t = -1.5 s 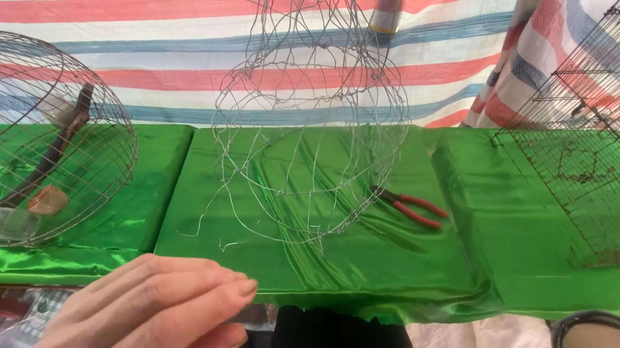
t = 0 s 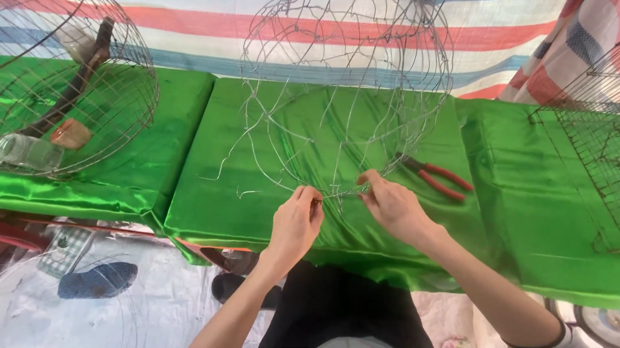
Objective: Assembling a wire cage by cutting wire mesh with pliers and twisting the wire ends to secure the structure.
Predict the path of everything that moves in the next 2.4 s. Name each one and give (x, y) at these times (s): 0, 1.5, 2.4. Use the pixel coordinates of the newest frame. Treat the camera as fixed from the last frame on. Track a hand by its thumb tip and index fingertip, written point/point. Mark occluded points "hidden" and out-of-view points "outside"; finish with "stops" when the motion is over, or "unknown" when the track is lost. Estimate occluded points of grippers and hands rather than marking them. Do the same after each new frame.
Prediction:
left hand: (316, 207)/(318, 202) (329, 213)/(329, 208) (336, 192)/(338, 189)
right hand: (365, 201)/(361, 185) (348, 193)/(350, 192) (344, 191)/(342, 193)

